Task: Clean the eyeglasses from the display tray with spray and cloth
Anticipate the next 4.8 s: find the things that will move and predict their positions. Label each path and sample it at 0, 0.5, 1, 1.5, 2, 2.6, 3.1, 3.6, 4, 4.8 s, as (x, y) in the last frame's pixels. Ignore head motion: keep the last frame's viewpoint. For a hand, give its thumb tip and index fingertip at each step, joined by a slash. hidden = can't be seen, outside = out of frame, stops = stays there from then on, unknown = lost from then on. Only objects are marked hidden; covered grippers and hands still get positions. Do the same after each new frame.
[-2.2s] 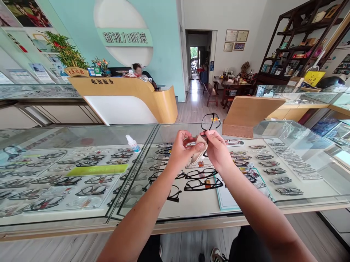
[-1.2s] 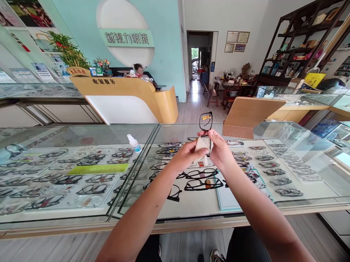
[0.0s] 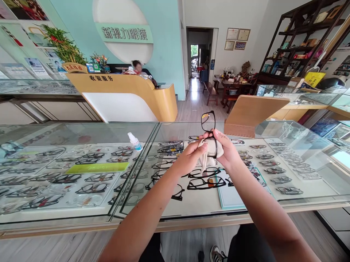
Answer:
black rectangular eyeglasses: (210, 133) (207, 134) (208, 133) (211, 133) (206, 134) (206, 134) (207, 133) (210, 132) (208, 135) (202, 142)
cream cleaning cloth: (209, 149) (205, 151) (207, 148) (210, 150) (205, 152) (205, 151) (206, 150) (207, 148) (196, 141) (193, 141)
left hand: (209, 145)/(211, 149) (209, 141)/(207, 144) (213, 150)/(212, 142) (208, 146)/(211, 142) (206, 140)/(208, 142) (212, 146)/(210, 141) (214, 147)/(212, 139) (199, 134)/(203, 144) (188, 126)/(198, 132) (196, 138)/(198, 134)
right hand: (213, 131)/(210, 135) (209, 132)/(206, 138) (213, 130)/(208, 136) (213, 129)/(209, 135) (209, 133)/(205, 139) (211, 132)/(207, 140) (211, 130)/(209, 136) (214, 129)/(211, 135) (211, 130)/(207, 136) (203, 139)/(204, 145)

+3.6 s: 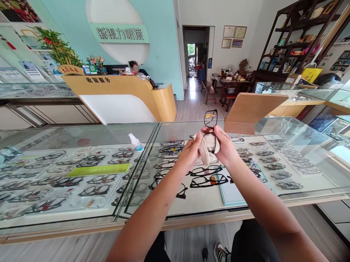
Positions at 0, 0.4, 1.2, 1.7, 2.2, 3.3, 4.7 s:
black rectangular eyeglasses: (211, 130) (208, 133) (203, 140) (202, 141) (202, 140) (195, 146) (199, 142)
cream cleaning cloth: (208, 146) (197, 139) (194, 140) (194, 139) (196, 135) (192, 140) (193, 138)
left hand: (200, 133)/(204, 143) (189, 125)/(199, 130) (197, 137)/(198, 132) (192, 131)/(194, 135) (203, 141)/(198, 132) (196, 131)/(191, 135) (191, 129)/(191, 133)
right hand: (214, 127)/(212, 133) (211, 128)/(208, 134) (204, 137)/(205, 143) (202, 137)/(201, 144) (202, 138)/(203, 143) (197, 143)/(195, 149) (199, 139)/(198, 143)

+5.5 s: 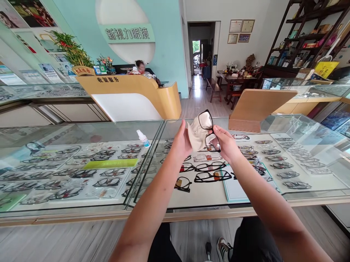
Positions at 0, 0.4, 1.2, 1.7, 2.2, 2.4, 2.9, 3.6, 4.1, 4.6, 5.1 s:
black rectangular eyeglasses: (210, 131) (218, 126) (215, 128) (206, 134) (206, 131) (208, 135) (211, 134) (225, 122) (227, 127) (219, 132) (222, 142)
cream cleaning cloth: (198, 133) (202, 130) (199, 130) (190, 131) (195, 128) (200, 128) (202, 126) (209, 134) (192, 145) (192, 141) (197, 140)
left hand: (190, 119)/(202, 121) (203, 130)/(202, 124) (188, 121)/(193, 124) (176, 118)/(181, 123) (189, 122)/(193, 125) (193, 123)/(197, 125) (198, 125)/(202, 126) (204, 130)/(209, 130) (192, 125)/(198, 130) (186, 121)/(191, 124) (216, 146)/(207, 124)
right hand: (213, 126)/(211, 133) (221, 122)/(218, 128) (218, 123)/(217, 129) (208, 131)/(208, 138) (205, 132)/(205, 137) (204, 136)/(205, 139) (206, 135)/(208, 139) (223, 121)/(222, 128) (230, 126)/(229, 131) (221, 131)/(224, 135) (223, 138)/(226, 142)

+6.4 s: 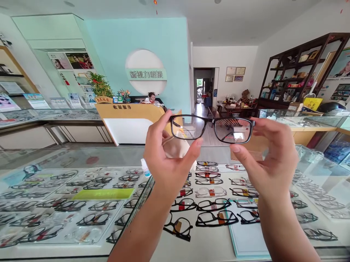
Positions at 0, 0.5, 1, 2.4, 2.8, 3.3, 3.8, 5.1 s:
cream cleaning cloth: (178, 148) (181, 147) (181, 147) (179, 151) (181, 151) (180, 152) (178, 154) (187, 154)
left hand: (199, 139)/(170, 112) (200, 138)/(179, 114) (202, 140)/(180, 113) (204, 143)/(181, 113) (201, 140)/(182, 113) (202, 139)/(183, 114) (203, 142)/(180, 113) (203, 138)/(179, 117)
right hand: (230, 144)/(251, 119) (236, 141)/(250, 115) (238, 143)/(252, 119) (236, 144)/(248, 121) (238, 145)/(252, 123) (235, 148)/(250, 134) (233, 146)/(240, 126) (232, 149)/(256, 117)

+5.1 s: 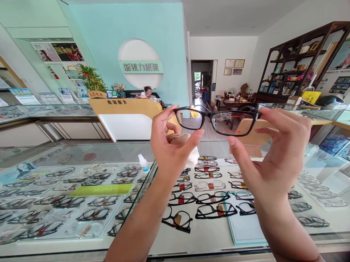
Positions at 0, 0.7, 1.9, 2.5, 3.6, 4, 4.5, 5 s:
black rectangular eyeglasses: (213, 120) (207, 120) (203, 117) (213, 122) (210, 125) (220, 129) (231, 125) (235, 157)
cream cleaning cloth: (185, 148) (180, 146) (186, 148) (193, 152) (200, 162) (185, 188) (191, 184) (177, 175)
left hand: (202, 131)/(175, 109) (201, 133)/(169, 115) (198, 130)/(165, 105) (206, 135)/(173, 109) (204, 134)/(174, 118) (207, 127)/(208, 138) (211, 129)/(212, 137) (201, 149)/(190, 148)
right hand: (232, 142)/(260, 107) (225, 135)/(230, 116) (246, 127)/(240, 112) (258, 121)/(241, 115) (251, 119)/(234, 121) (214, 142)/(212, 126) (220, 140)/(221, 133) (234, 163)/(238, 158)

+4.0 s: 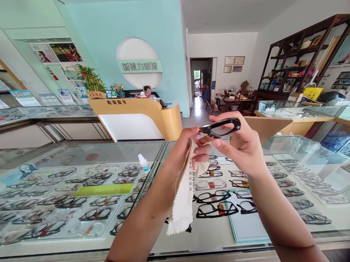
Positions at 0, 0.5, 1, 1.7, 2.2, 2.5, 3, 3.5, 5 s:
black rectangular eyeglasses: (220, 127) (231, 123) (236, 155) (236, 163) (236, 164) (236, 164) (236, 164) hidden hidden
cream cleaning cloth: (184, 188) (191, 184) (177, 175) (193, 171) (194, 170) (195, 170) (189, 176) (202, 191) (187, 181)
clear pink eyeglasses: hidden hidden (260, 162) (260, 162) (260, 162) (245, 160) (227, 139) (227, 152) (207, 161)
left hand: (206, 126)/(208, 137) (211, 128)/(212, 136) (201, 148)/(189, 147) (210, 158)/(201, 156) (213, 159)/(203, 157) (214, 160)/(204, 158) (213, 151)/(206, 156) (221, 143)/(216, 150) (199, 161)/(201, 154)
right hand: (214, 140)/(211, 124) (219, 139)/(221, 131) (235, 162)/(239, 156) (242, 168)/(240, 164) (241, 162)/(237, 163) (240, 161)/(235, 161) (239, 147)/(227, 138) (231, 158)/(224, 143) (219, 156)/(218, 157)

